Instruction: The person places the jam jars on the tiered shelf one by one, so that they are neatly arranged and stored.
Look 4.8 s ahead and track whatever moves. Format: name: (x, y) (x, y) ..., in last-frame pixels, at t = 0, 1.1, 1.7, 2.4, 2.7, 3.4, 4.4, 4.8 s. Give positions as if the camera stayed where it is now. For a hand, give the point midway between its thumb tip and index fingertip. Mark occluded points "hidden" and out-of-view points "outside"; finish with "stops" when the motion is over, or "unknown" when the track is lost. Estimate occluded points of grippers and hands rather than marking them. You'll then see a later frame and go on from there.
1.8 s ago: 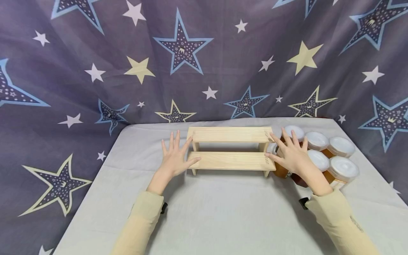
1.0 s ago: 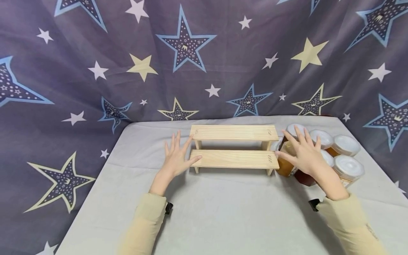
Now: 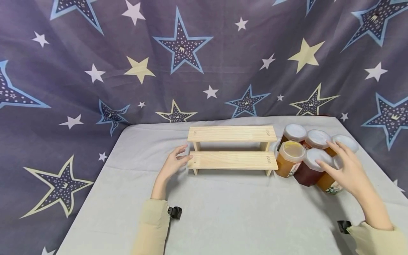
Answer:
amber jam jar with white lid and floral label: (337, 177) (337, 177) (336, 175) (338, 175) (341, 173) (347, 169) (349, 156) (331, 148)
right hand: (317, 150) (338, 164) (334, 167) (337, 166) (339, 165) (349, 156) (348, 141) (332, 137)

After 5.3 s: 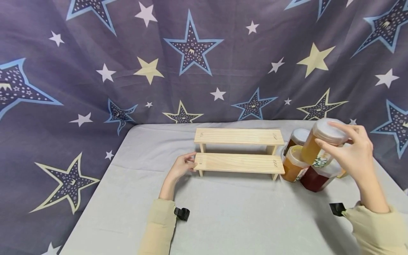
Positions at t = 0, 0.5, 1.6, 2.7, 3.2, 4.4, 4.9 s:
amber jam jar with white lid and floral label: (324, 144) (300, 136) (252, 125) (218, 122) (214, 121) stops
right hand: (319, 133) (295, 126) (244, 114) (209, 112) (205, 111) (221, 113) (232, 121)

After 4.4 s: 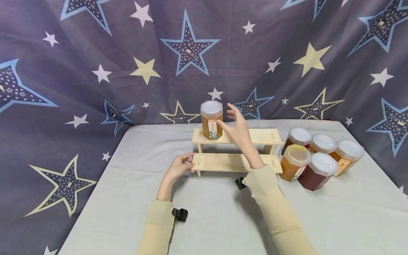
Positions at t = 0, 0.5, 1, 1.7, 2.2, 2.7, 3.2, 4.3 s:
right hand: (219, 113) (230, 121) (239, 131) (258, 139) (272, 143) (285, 146) (299, 150) (312, 161)

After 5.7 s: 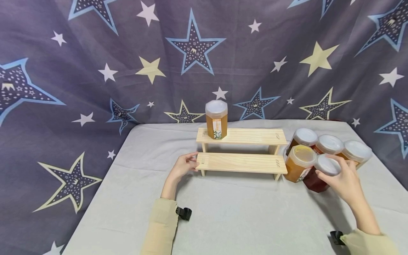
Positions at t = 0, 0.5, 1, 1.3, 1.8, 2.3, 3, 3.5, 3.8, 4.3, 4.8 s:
dark red jam jar with white lid: (322, 173) (325, 172) (333, 168) (336, 164) (337, 158) (339, 153) (324, 147) (306, 139) (296, 135) (278, 132) (265, 128)
right hand: (318, 164) (321, 162) (329, 158) (332, 154) (334, 147) (336, 141) (319, 132) (301, 127) (290, 124) (272, 119) (258, 115)

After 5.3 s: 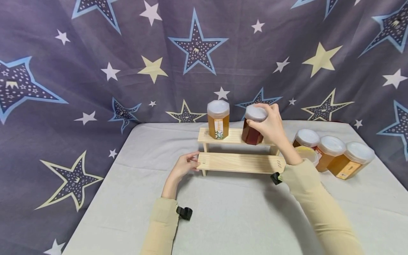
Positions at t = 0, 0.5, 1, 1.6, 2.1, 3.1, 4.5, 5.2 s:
dark red jam jar with white lid: (254, 125) (247, 123) stops
right hand: (246, 113) (239, 112) (237, 111) (251, 116) (265, 126) (289, 145) (294, 156) (293, 156)

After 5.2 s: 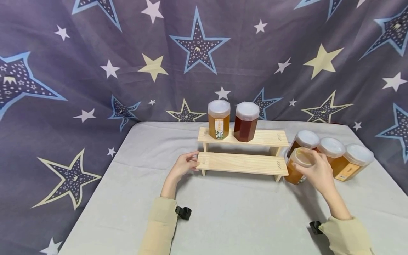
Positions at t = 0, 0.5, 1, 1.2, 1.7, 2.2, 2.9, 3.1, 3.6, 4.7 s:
golden jam jar with yellowish translucent lid: (301, 166) (303, 166) (307, 161) (307, 159) (307, 153) (302, 146) (294, 137) (289, 135) (280, 128) (271, 123)
right hand: (293, 157) (295, 155) (302, 149) (303, 147) (303, 140) (298, 134) (289, 124) (285, 121) (275, 114) (264, 110)

